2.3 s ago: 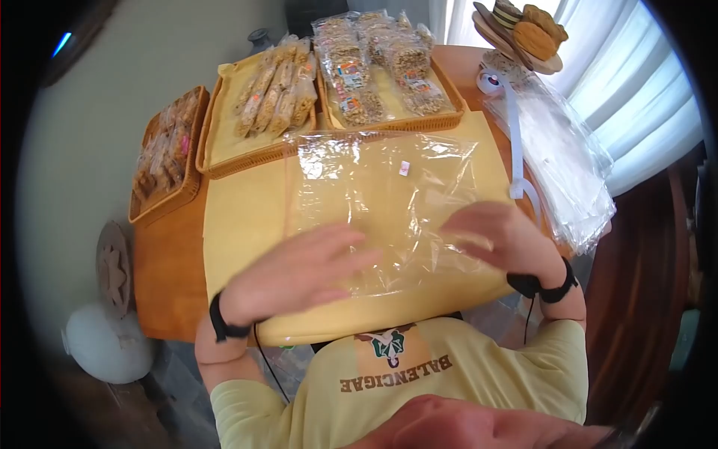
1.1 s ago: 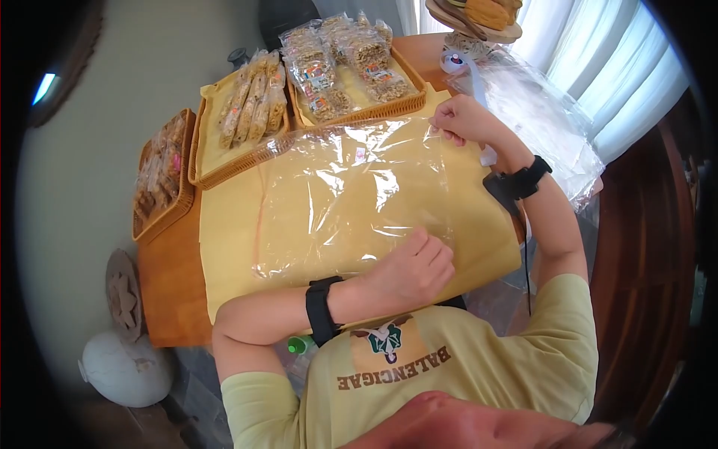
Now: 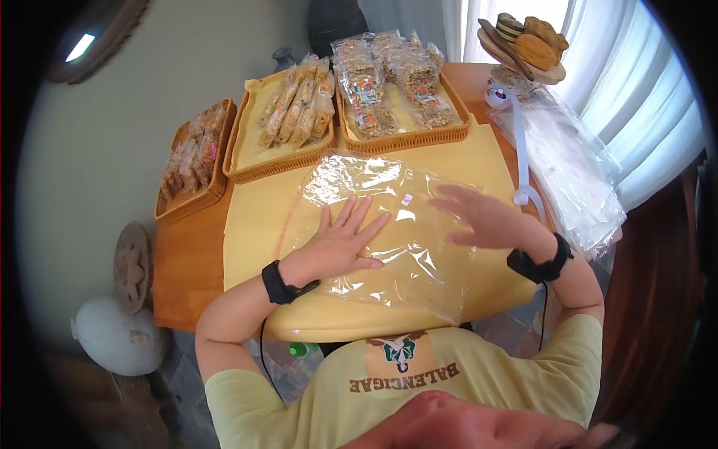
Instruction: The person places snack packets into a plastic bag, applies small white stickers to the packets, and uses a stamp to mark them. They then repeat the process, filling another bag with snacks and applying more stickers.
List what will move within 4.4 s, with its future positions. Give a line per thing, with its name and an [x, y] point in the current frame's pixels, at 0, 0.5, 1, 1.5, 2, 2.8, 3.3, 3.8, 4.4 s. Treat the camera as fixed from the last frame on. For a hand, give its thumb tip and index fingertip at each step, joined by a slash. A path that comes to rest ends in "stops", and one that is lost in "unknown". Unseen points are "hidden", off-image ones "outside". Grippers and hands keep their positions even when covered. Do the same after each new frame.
left hand: [377, 266]/[386, 215] [368, 241]/[376, 213] [357, 220]/[364, 197] [362, 218]/[366, 205] [411, 199]/[411, 189] [408, 198]/[408, 196] stops
right hand: [450, 239]/[434, 202] [463, 253]/[452, 220] [436, 218]/[432, 196] [438, 198]/[429, 171] [429, 200]/[427, 175] stops

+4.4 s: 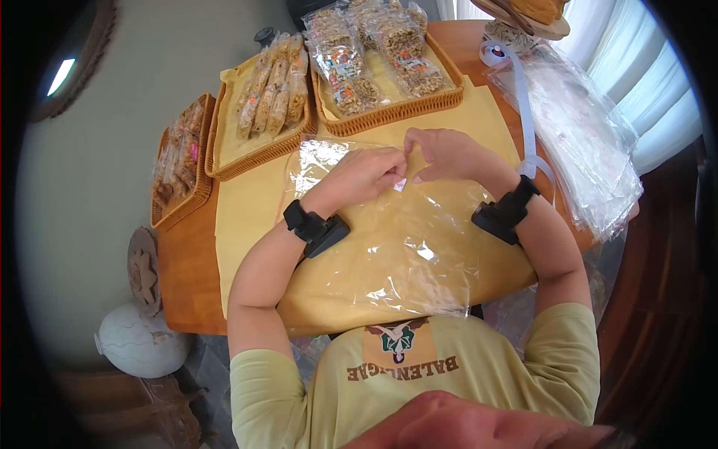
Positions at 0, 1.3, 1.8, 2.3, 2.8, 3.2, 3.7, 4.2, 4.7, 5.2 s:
clear plastic bag: [381, 227] [310, 227] [310, 227] [310, 227] [310, 227] [310, 227] [310, 227] [310, 227] [373, 247] [366, 254]
small white sticker: [399, 185] [367, 215] [367, 215] [367, 215] [367, 215] [367, 215] [367, 215] [367, 215] [377, 205] [384, 208]
left hand: [398, 183]/[395, 176] [596, 366]/[600, 362] [561, 394]/[574, 387] [549, 376]/[556, 372] [410, 347]/[408, 315] unknown
right hand: [419, 181]/[413, 148] [308, 257]/[300, 253] [292, 268]/[285, 262] [300, 287]/[290, 277] [321, 237]/[307, 227] [265, 308]/[254, 295] [264, 311]/[256, 301] [410, 177]/[397, 140] [409, 182]/[418, 167] [407, 179]/[414, 171]

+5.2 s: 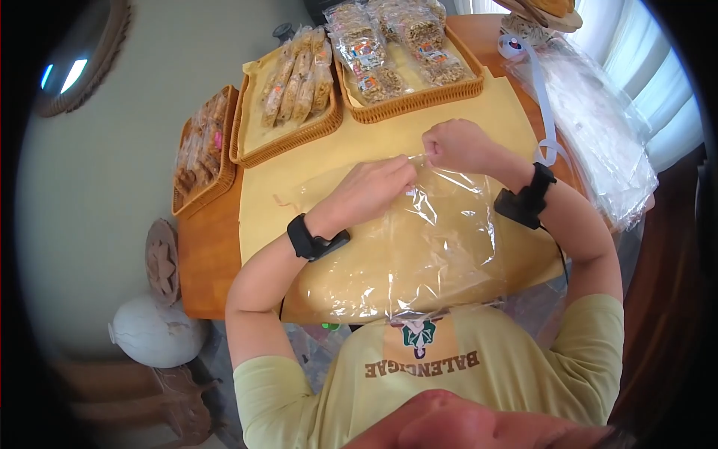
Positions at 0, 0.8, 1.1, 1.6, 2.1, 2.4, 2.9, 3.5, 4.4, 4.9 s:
clear plastic bag: [393, 236] [391, 226] [415, 196] [364, 219] [364, 219] [364, 219] [364, 219] [364, 219] [403, 204] [408, 207]
small white sticker: [411, 191] [406, 202] [361, 216] [261, 317] [270, 340] [288, 313] [292, 289] hidden hidden hidden
yellow paper sheet: [393, 208] [393, 208] [393, 208] [393, 208] [363, 199] [347, 188] [346, 197] [369, 213] [384, 214] [384, 214]
left hand: [404, 189]/[406, 184] [393, 205]/[395, 200] [350, 215]/[344, 209] [252, 316]/[251, 314] [260, 343]/[259, 339] [281, 315]/[279, 314] [284, 285]/[278, 279] [284, 343]/[272, 338] [314, 215]/[312, 210] [313, 237]/[316, 223]
right hand: [431, 165]/[439, 157] [431, 149]/[440, 141] [466, 126]/[472, 123] [372, 310]/[345, 284] [345, 293]/[332, 283] [320, 276]/[315, 266] [327, 281]/[325, 273] [377, 310]/[360, 298] [513, 275]/[499, 233] [524, 241]/[514, 234]

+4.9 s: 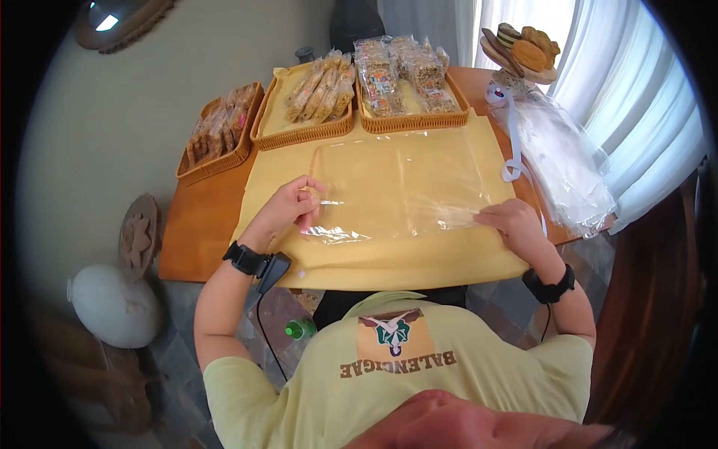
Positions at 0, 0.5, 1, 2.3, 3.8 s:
clear plastic bag: [402, 185] [406, 162] [383, 143] [404, 141] [426, 161]
left hand: [319, 201]/[322, 192] [346, 180]/[356, 173] [321, 152]/[328, 146] [323, 144]/[325, 153] [351, 175]/[344, 180]
right hand: [491, 226]/[483, 220] [415, 207]/[396, 179] [422, 208]/[389, 162] [485, 75]/[482, 74] [358, 208]/[367, 197]

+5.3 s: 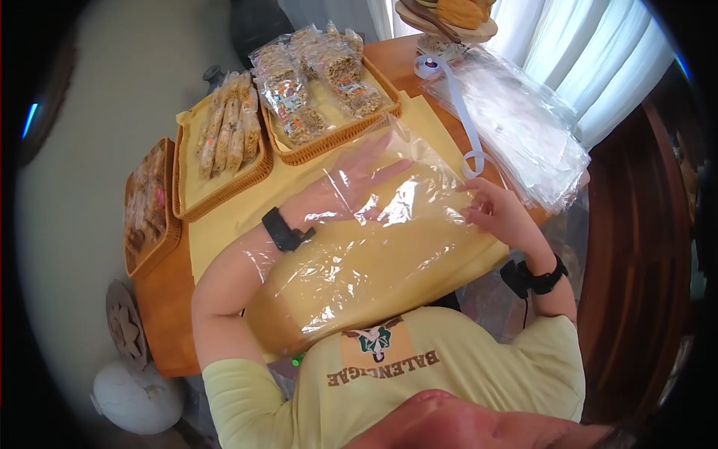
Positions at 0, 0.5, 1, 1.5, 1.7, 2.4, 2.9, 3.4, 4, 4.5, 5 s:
clear plastic bag: [365, 230] [400, 216] [391, 192] [386, 183] [387, 181] [393, 180] [398, 190] [396, 185] [414, 206] stops
square nut snack packet: [302, 126] [302, 126] [302, 126] [302, 126] [305, 125] [253, 172] [361, 192] [417, 160] stops
left hand: [386, 222]/[407, 162] [359, 222]/[383, 178] [330, 195]/[348, 168] [305, 122]/[291, 111] [318, 130]/[300, 106] [246, 166]/[248, 155] [358, 184]/[366, 171] [389, 164]/[392, 144] [215, 126]/[243, 100] [459, 19]/[453, 7] [287, 269]/[286, 267]
right hand: [468, 216]/[468, 191] [526, 179]/[530, 156] [326, 251]/[343, 237] [333, 229]/[349, 226] [334, 233]/[350, 228] [340, 226]/[354, 222] [324, 260]/[334, 252] [327, 261]/[338, 253] [465, 250]/[457, 192] [528, 60]/[491, 41] [400, 278]/[376, 246]

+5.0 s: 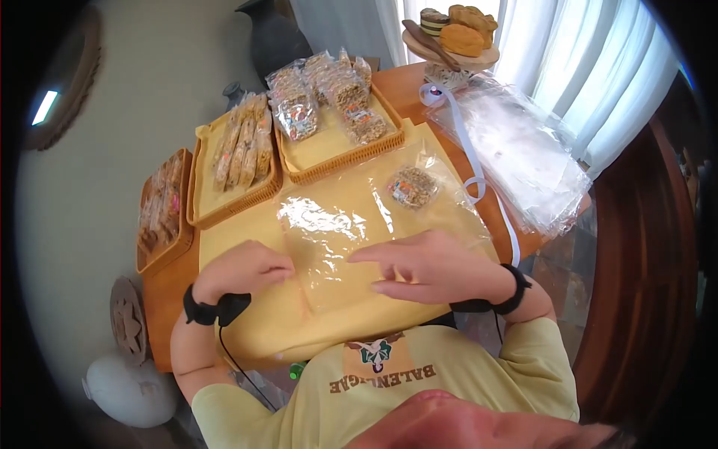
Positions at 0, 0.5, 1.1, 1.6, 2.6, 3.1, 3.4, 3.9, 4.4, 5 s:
clear plastic bag: [379, 230] [381, 225] [396, 218] [399, 209] [394, 206] [394, 211] [382, 220] [387, 222] [409, 208] [417, 216]
square nut snack packet: [413, 187] [413, 187] [418, 184] [415, 165] stops
square nut snack packet: [365, 126] [365, 126] [365, 126] [365, 126] [365, 126] [366, 127] [295, 108] [316, 242] [410, 220] [427, 219]
left hand: [285, 277]/[285, 276] [335, 244]/[355, 229] [411, 206]/[426, 170] [409, 185]/[410, 163] [372, 135]/[376, 112] [369, 140]/[368, 109] [297, 138]/[296, 89] [309, 268]/[336, 228] [392, 243]/[432, 213] [420, 249]/[428, 207]
right hand: [382, 290]/[362, 260] [335, 294]/[330, 278] [322, 289]/[329, 283] [319, 280]/[323, 272] [326, 283]/[329, 275] [331, 287]/[336, 279] [328, 286]/[335, 279] [329, 286]/[333, 281] [342, 283]/[341, 275] [339, 296]/[343, 290]

